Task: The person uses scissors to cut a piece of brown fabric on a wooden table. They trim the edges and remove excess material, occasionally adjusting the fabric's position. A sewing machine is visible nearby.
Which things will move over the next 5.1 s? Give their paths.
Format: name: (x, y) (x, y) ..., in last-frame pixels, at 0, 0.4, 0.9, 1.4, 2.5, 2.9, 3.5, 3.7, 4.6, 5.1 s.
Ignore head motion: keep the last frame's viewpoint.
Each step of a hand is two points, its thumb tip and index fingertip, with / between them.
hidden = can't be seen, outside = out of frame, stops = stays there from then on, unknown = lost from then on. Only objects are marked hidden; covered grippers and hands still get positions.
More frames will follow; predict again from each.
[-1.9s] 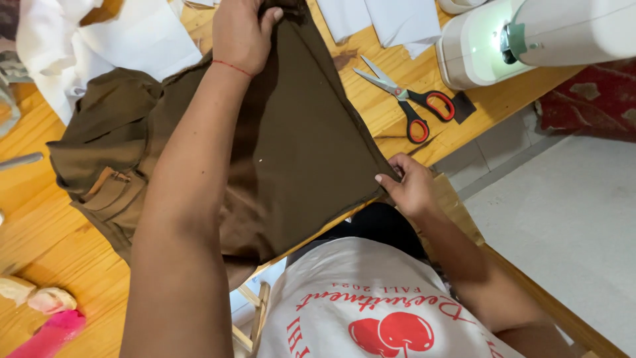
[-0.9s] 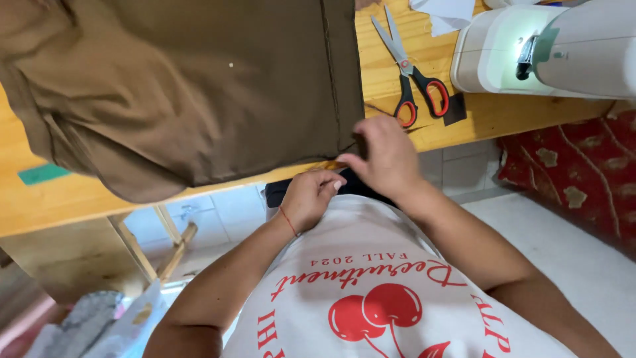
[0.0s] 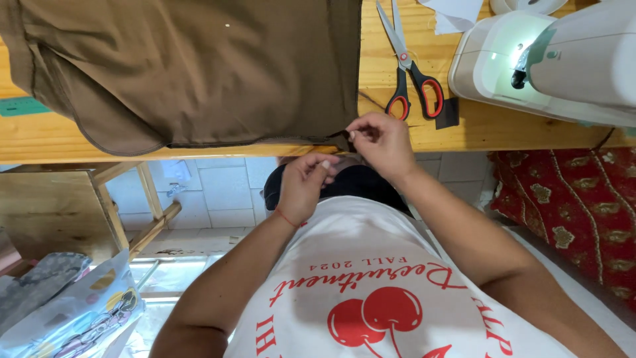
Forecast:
brown fabric garment: (189, 65) (195, 70) (191, 64) (183, 61) (191, 48) (189, 45) (146, 50) (132, 55) (143, 66) (139, 65)
red and black scissors: (404, 62) (404, 62) (400, 60) (393, 71) (399, 156) (386, 151) outside outside (257, 127) (282, 123)
left hand: (327, 161)/(337, 158) (329, 124)/(332, 141) (331, 123)/(331, 135) (322, 128)/(327, 139) (343, 109)/(324, 106) (274, 91)/(267, 87) (199, 143)/(194, 143) (191, 153)/(195, 140) (213, 150)/(205, 135) (207, 149)/(208, 142)
right hand: (350, 135)/(349, 130) (356, 140)/(364, 134) (405, 99)/(421, 92) (392, 112)/(410, 106) (379, 197)/(387, 179) (365, 196)/(372, 173) (255, 5)/(293, 8) outside (230, 155)/(251, 141) (240, 148)/(258, 143)

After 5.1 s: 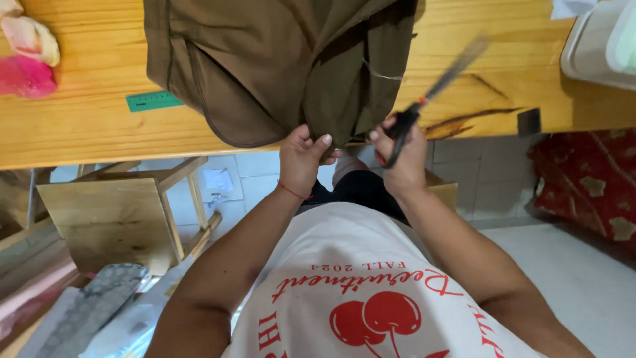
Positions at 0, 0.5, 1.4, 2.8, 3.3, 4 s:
brown fabric garment: (278, 60) (278, 71) (273, 81) stops
red and black scissors: (417, 106) (377, 206) (370, 203) (373, 194) stops
left hand: (330, 138)/(328, 132) (330, 151)/(324, 138) (337, 150)/(337, 122) (346, 147)/(340, 111) stops
right hand: (368, 134)/(384, 129) (362, 240)/(368, 232) (368, 242)/(363, 230) (363, 234)/(365, 227) stops

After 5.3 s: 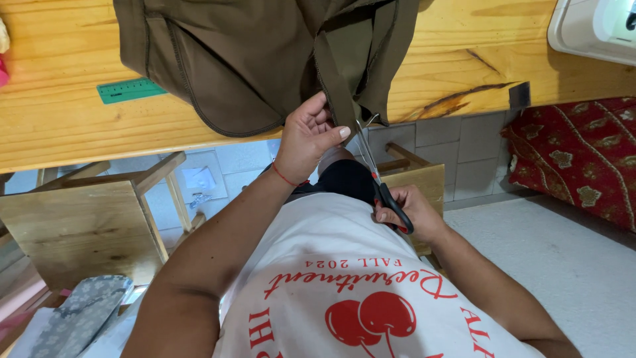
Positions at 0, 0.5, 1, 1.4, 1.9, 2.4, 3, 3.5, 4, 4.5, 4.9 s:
red and black scissors: (376, 176) (377, 179) (377, 175) (376, 173) (376, 173) (375, 169) (374, 169) (373, 159) stops
left hand: (352, 130)/(342, 87) (353, 132)/(343, 90) (354, 135)/(344, 93) (354, 135)/(344, 93) (355, 135)/(342, 92) (356, 137)/(344, 94) (358, 138)/(346, 94) (359, 139)/(347, 95) (359, 140)/(348, 96) (359, 135)/(348, 97) (345, 94)/(342, 89)
right hand: (368, 215)/(376, 214) (368, 217)/(376, 215) (370, 215)/(373, 211) (371, 213)/(374, 210) (370, 211)/(375, 212) (369, 207)/(371, 206) (369, 207)/(373, 208) (370, 200)/(370, 200) (370, 197)/(374, 200) stops

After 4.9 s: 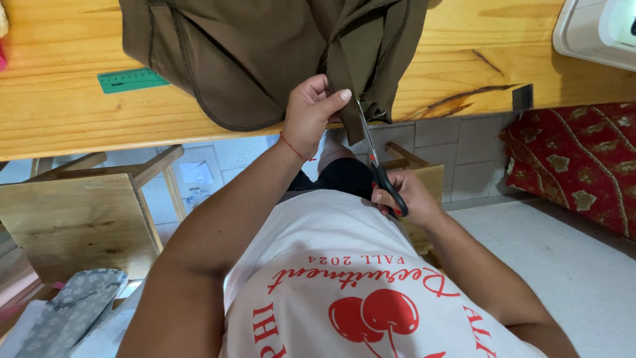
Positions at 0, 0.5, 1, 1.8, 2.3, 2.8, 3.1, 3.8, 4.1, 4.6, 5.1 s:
red and black scissors: (373, 159) (373, 154) (372, 150) (377, 152) (378, 153) (377, 152) (377, 152) (375, 139) stops
left hand: (350, 89)/(347, 85) (362, 112)/(353, 87) (362, 115)/(351, 82) (366, 100)/(358, 77) (367, 101)/(358, 74) (365, 101)/(355, 72) (365, 101)/(355, 72) (365, 105)/(355, 75) (365, 106)/(355, 75) (364, 104)/(355, 75) (362, 100)/(350, 72)
right hand: (368, 195)/(377, 200) (370, 193)/(369, 193) (368, 186)/(368, 188) (371, 188)/(371, 190) (370, 189)/(373, 193) (368, 188)/(374, 194) (369, 189)/(373, 193) (368, 176)/(366, 181) (367, 176)/(367, 182) (364, 175)/(369, 185) (361, 175)/(369, 186)

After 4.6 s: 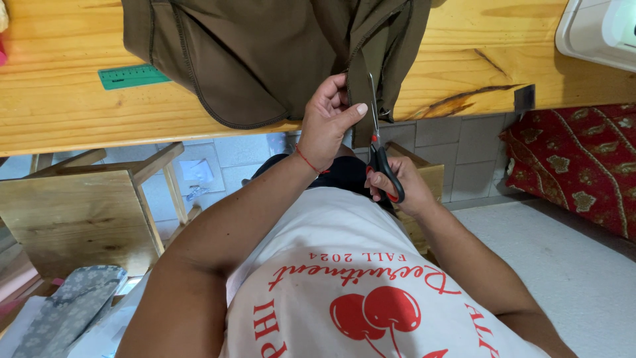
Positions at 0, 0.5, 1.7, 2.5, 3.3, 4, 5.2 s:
red and black scissors: (375, 139) (372, 140) (369, 146) (366, 136) (361, 129) (363, 127) (368, 132)
left hand: (366, 103)/(357, 73) (364, 99)/(353, 71) (350, 75)/(343, 78) (352, 88)/(351, 79) (340, 82)/(328, 93) (347, 89)/(340, 93) (351, 82)/(344, 84)
right hand: (366, 174)/(370, 184) (362, 174)/(370, 186) (366, 183)/(370, 190) (375, 174)/(360, 181) (360, 169)/(357, 173) (357, 165)/(358, 169) (367, 170)/(364, 176)

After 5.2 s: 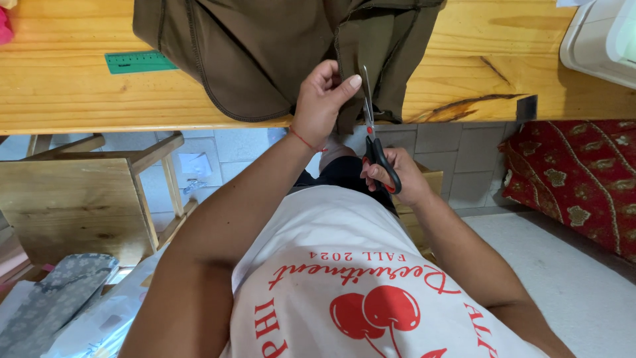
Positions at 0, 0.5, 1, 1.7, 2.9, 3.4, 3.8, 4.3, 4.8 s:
left hand: (358, 79)/(350, 82) (351, 73)/(339, 79) (351, 67)/(338, 79) (351, 68)/(340, 77) (358, 84)/(344, 93) (360, 71)/(353, 74) (353, 73)/(345, 77) stops

